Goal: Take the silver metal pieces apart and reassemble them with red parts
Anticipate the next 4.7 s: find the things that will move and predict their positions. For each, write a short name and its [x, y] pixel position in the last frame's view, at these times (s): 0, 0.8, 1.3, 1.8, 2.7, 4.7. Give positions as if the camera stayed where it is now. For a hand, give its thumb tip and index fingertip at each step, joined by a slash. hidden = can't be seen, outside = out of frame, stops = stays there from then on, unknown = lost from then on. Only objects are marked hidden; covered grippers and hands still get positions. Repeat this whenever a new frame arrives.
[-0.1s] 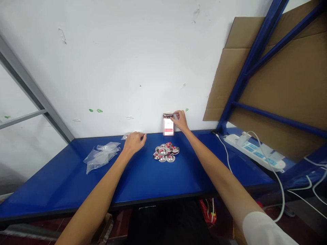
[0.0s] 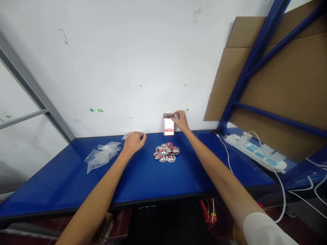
small clear plastic bag: [140, 135] [140, 135] [140, 135] [143, 133] [154, 134] [112, 142]
round silver and red metal piece: [140, 135] [140, 135] [140, 135] [143, 133] [153, 131] [163, 133]
left hand: [146, 134]/[143, 140] [147, 137]/[146, 141] [144, 139]/[143, 135] [143, 133]/[144, 135] [156, 132]/[152, 133] [113, 135]/[112, 130]
right hand: [172, 118]/[174, 114] [172, 119]/[174, 115] [174, 127]/[175, 121] [169, 133]/[166, 130] [155, 136]/[154, 138] [162, 134]/[159, 134]

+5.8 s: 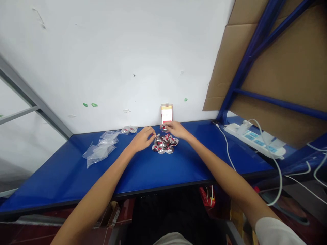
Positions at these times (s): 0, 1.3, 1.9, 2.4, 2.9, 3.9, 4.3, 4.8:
small clear plastic bag: [133, 129] [138, 126] [151, 124] [150, 124] [149, 126] [111, 135] hidden hidden
round silver and red metal piece: [133, 129] [138, 124] [151, 121] [149, 121] [150, 131] [168, 128] [169, 131] [166, 128]
round silver and red metal piece: hidden hidden hidden hidden hidden [165, 133] [166, 137] [156, 134]
left hand: [155, 136]/[157, 137] [139, 124]/[140, 126] [150, 123]/[148, 121] [150, 124]/[147, 121] [144, 120]/[143, 120] [105, 137]/[105, 132] [122, 128]/[127, 123] [158, 134]/[160, 132]
right hand: [164, 128]/[159, 128] [162, 131]/[157, 131] [155, 127]/[154, 128] [155, 129]/[153, 127] [150, 134]/[147, 134] [164, 135]/[164, 134] [166, 139]/[165, 137] [162, 134]/[161, 133]

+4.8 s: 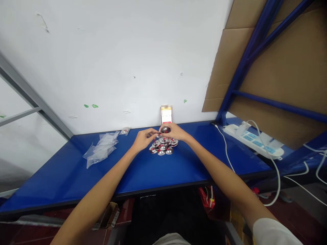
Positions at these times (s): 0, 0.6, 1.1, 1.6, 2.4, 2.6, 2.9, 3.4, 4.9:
small clear plastic bag: [125, 131] [125, 131] [128, 130] [131, 129] [143, 134] [141, 130] [145, 129] [150, 128] [164, 118]
round silver and red metal piece: [165, 129] [170, 130] [172, 133] [173, 134] hidden hidden hidden hidden [173, 135]
round silver and red metal piece: [156, 135] [149, 140] [152, 140] stops
round silver and red metal piece: [125, 131] [125, 131] hidden hidden [140, 134] [140, 130] [148, 130] [152, 129] [148, 132]
left hand: [158, 135]/[159, 133] [153, 142]/[157, 141] [135, 131]/[137, 128] [128, 133]/[131, 132] [144, 136]/[144, 132] [143, 129]/[143, 131] [149, 127]/[149, 127] [148, 124]/[153, 126] [149, 134]/[148, 128]
right hand: [161, 135]/[160, 134] [168, 132]/[168, 133] [169, 134]/[169, 135] [172, 130]/[172, 132] [167, 127]/[165, 129] [166, 128]/[163, 130] [160, 131]/[158, 133] [158, 128]/[158, 130] [173, 111]/[174, 116]

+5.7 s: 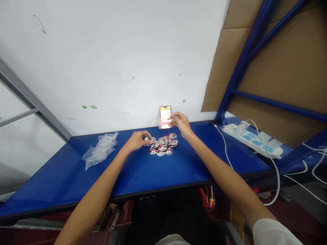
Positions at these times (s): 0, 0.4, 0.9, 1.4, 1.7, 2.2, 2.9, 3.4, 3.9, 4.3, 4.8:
small clear plastic bag: [165, 120] [164, 122] [164, 122] [161, 125] [161, 125] [159, 127] [157, 128] [156, 132] [157, 130] stops
round silver and red metal piece: [147, 139] [144, 141] [145, 136] [153, 137] [154, 139] hidden hidden hidden hidden hidden hidden
left hand: [152, 142]/[151, 139] [151, 145]/[148, 143] [145, 138]/[149, 132] [157, 136]/[157, 136] [157, 138]/[161, 137] [153, 129]/[154, 127] [145, 126]/[150, 124] [155, 131]/[154, 130] stops
right hand: [171, 113]/[172, 117] [169, 114]/[172, 118] [170, 114]/[172, 118] [166, 118]/[169, 121] [166, 118]/[169, 121] [163, 120]/[166, 123] [162, 122]/[164, 124] [158, 128]/[160, 128] [161, 123]/[161, 125] [164, 123]/[162, 119] [162, 122]/[162, 126]

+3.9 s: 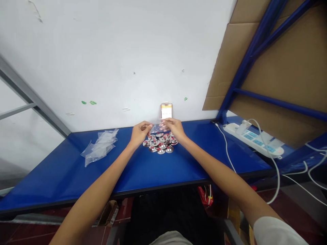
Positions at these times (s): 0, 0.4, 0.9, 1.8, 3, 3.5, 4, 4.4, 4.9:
left hand: [154, 125]/[153, 127] [154, 127]/[154, 129] [154, 127]/[154, 128] [151, 125]/[147, 126] [158, 131]/[157, 132] [153, 127]/[151, 130] [151, 126]/[152, 123] [153, 127]/[153, 126] [153, 127]/[153, 127]
right hand: [162, 121]/[161, 122] [165, 121]/[163, 116] [163, 119]/[163, 123] [157, 127]/[157, 128] [158, 124]/[158, 126] [159, 125]/[161, 125] [159, 126]/[157, 124] [163, 123]/[158, 126] [158, 127]/[157, 125]

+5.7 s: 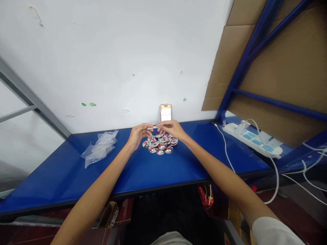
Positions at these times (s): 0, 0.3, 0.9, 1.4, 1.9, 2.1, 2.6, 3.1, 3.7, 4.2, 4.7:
small clear plastic bag: [155, 128] [155, 129] [156, 131] [156, 131] [156, 132] stops
left hand: [149, 126]/[153, 127] [154, 129]/[153, 126] [154, 130]/[153, 130] [153, 131]/[154, 131] [154, 132]/[156, 132] [154, 132]/[155, 132] [155, 133]/[151, 134] [155, 134]/[152, 135] [155, 135]/[153, 136] [155, 135]/[154, 130] [155, 133]/[156, 133]
right hand: [159, 128]/[156, 128] [159, 127]/[157, 127] [158, 131]/[157, 131] [159, 130]/[159, 132] [158, 132]/[160, 132] [158, 131]/[159, 132] [158, 131]/[159, 132] [159, 134]/[157, 133] [158, 135]/[161, 135] [158, 135]/[162, 134] [158, 134]/[157, 132]

